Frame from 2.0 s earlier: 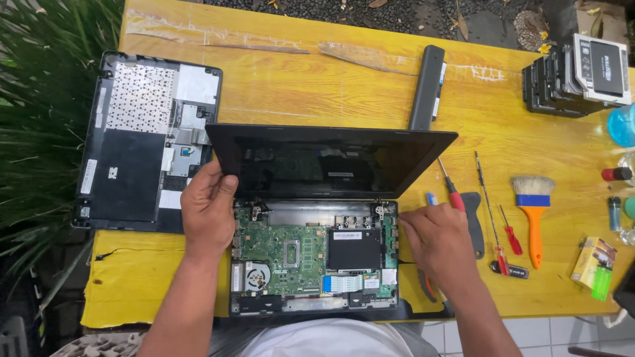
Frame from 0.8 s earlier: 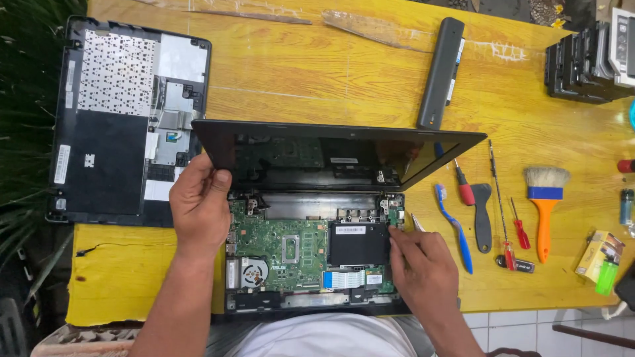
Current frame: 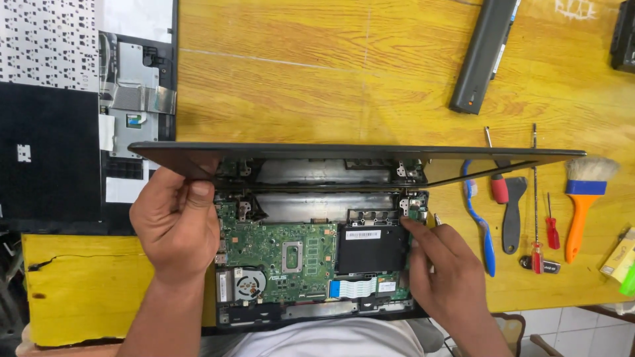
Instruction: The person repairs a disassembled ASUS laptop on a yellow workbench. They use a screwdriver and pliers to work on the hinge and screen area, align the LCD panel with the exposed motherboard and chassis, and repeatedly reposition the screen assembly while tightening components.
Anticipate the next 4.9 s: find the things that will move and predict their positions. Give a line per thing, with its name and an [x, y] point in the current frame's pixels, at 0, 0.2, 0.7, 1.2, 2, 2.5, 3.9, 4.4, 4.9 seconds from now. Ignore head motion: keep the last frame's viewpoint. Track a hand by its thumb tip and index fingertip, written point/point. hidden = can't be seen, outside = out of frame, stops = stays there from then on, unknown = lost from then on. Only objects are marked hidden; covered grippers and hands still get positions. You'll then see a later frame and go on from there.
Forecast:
black ASUS laptop with hinged screen: [322, 186] [322, 185] [326, 183] [327, 186] [328, 188] [328, 185] [327, 187] [331, 196] [327, 203]
left hand: [206, 181]/[196, 158] [205, 185]/[197, 164] [199, 184]/[194, 174] [196, 181]/[188, 164] [202, 178]/[192, 147] [203, 178]/[197, 150] [207, 189]/[192, 169] [207, 194]/[207, 180] [208, 198]/[208, 183]
right hand: [421, 243]/[405, 219] [412, 246]/[403, 222] [423, 248]/[421, 236] [411, 252]/[413, 232] [422, 251]/[415, 233] [403, 269]/[411, 245] [414, 245]/[413, 215] [412, 232]/[412, 221] [413, 244]/[423, 226]

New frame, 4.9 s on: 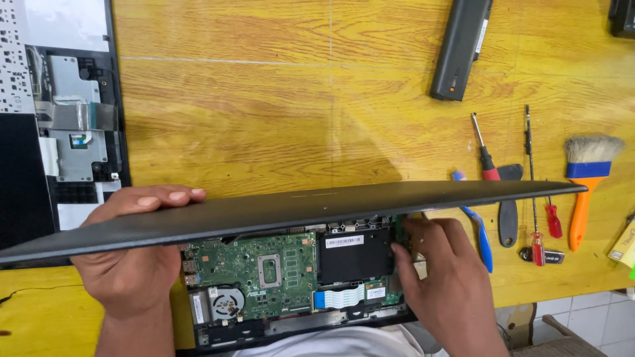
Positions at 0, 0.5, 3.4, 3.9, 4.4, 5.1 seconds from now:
black ASUS laptop with hinged screen: [296, 213] [297, 213] [316, 237] [315, 230] [327, 232] [334, 233]
left hand: [157, 221]/[154, 205] [156, 216]/[155, 201] [134, 256]/[163, 224] [134, 261]/[163, 226] [133, 247]/[157, 209] [130, 262]/[159, 208]
right hand: [398, 248]/[407, 228] [401, 240]/[402, 236] [585, 197]/[592, 227] [537, 267]/[504, 227] [543, 235]/[505, 193] [443, 223]/[439, 177]

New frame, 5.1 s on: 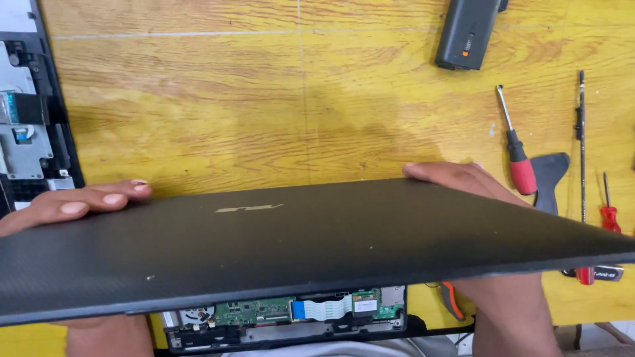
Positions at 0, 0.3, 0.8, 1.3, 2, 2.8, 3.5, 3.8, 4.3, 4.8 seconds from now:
black ASUS laptop with hinged screen: [283, 243] [280, 244] [264, 195] [255, 196] [254, 177] [240, 189] [240, 232] [247, 230] [256, 239] [256, 237]
screwdriver with red and black grip: [516, 152] [516, 152] [516, 152] [516, 152] [516, 152] [523, 150] [509, 169] [509, 164] hidden hidden
left hand: [18, 277]/[87, 207] [25, 254]/[84, 205] [99, 222]/[81, 201] [115, 209]/[83, 180] [110, 208]/[95, 188] [105, 215]/[104, 193] [57, 250]/[90, 226] [45, 246]/[91, 229] [70, 244]/[95, 230] [68, 252]/[99, 241]
right hand: [430, 235]/[430, 171] [446, 230]/[443, 173] [400, 284]/[404, 265] [318, 291]/[324, 260] [473, 324]/[470, 309] [533, 171]/[554, 147] [512, 176]/[526, 151] [504, 170]/[518, 150] [485, 112]/[493, 94] [501, 98]/[499, 96]

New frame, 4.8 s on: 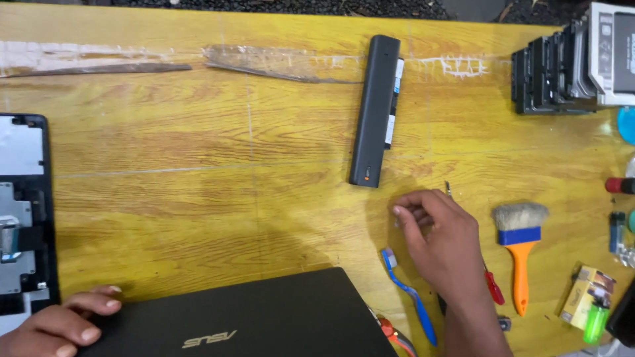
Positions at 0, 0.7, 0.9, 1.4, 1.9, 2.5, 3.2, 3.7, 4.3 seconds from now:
black ASUS laptop with hinged screen: [218, 327] [212, 339] [215, 340] [223, 340] [223, 340] [221, 349] outside outside outside
screwdriver with red and black grip: hidden [418, 256] [418, 256] [418, 256] [418, 256] [422, 267] outside outside outside
left hand: outside/[73, 350] outside/[65, 348] outside/[73, 346] outside/[72, 349] outside/[76, 347] outside/[85, 340] outside outside outside
right hand: [398, 210]/[397, 208] [412, 214]/[409, 207] [416, 212]/[414, 208] [397, 211]/[394, 210] [404, 212]/[404, 207] [424, 283]/[432, 268] outside outside outside

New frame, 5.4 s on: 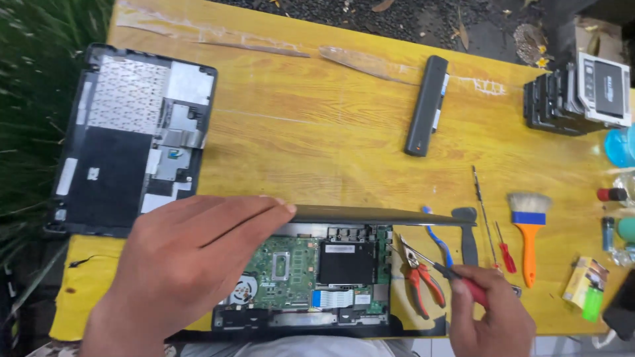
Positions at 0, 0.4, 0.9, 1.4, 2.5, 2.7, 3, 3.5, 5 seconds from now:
black ASUS laptop with hinged screen: [308, 223] [326, 215] [319, 210] [314, 211] [315, 215] [316, 215] [316, 215] [315, 215] [296, 236]
screwdriver with red and black grip: [449, 274] [422, 257] [419, 256] [418, 256] [417, 258] [417, 258] [417, 259] [415, 258] [367, 274]
left hand: [264, 225]/[287, 213] [264, 233]/[286, 212] [268, 223]/[291, 211] [262, 228]/[290, 212] [266, 232]/[288, 213] [266, 234]/[288, 212] [266, 232]/[289, 213] [267, 235]/[289, 214] [289, 260]/[280, 267]
right hand: [458, 281]/[456, 268] [419, 260]/[422, 249] [414, 256]/[415, 246] [417, 255]/[416, 242] [413, 256]/[414, 243] [413, 255]/[413, 242] [412, 257]/[411, 241] [410, 256]/[410, 242] [383, 275]/[373, 264]

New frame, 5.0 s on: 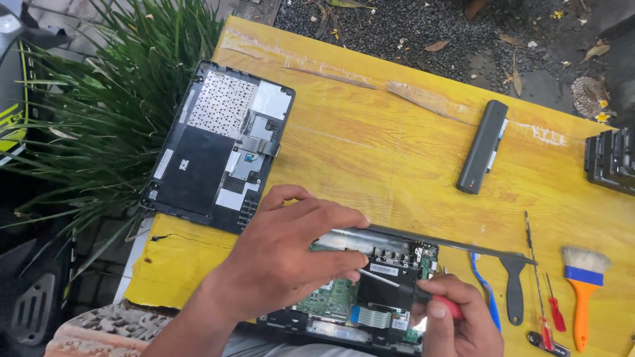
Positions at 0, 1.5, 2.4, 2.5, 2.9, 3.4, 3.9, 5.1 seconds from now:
black ASUS laptop with hinged screen: [372, 243] [382, 229] [388, 219] [388, 220] [390, 219] [382, 211] [372, 202] [343, 237]
screwdriver with red and black grip: [421, 294] [481, 303] [461, 286] [461, 286] [460, 287] [452, 278] [444, 268] [442, 264]
left hand: [364, 263]/[355, 267] [357, 244]/[361, 240] [362, 228]/[369, 237] [362, 229]/[369, 237] [362, 224]/[370, 234] [360, 229]/[368, 229] [357, 210]/[358, 217] [350, 202]/[351, 208]
right hand: [437, 297]/[424, 287] [479, 305]/[484, 296] [456, 291]/[459, 272] [455, 291]/[459, 270] [453, 282]/[452, 266] [447, 279]/[455, 261] [439, 276]/[451, 273] [440, 270]/[467, 279]

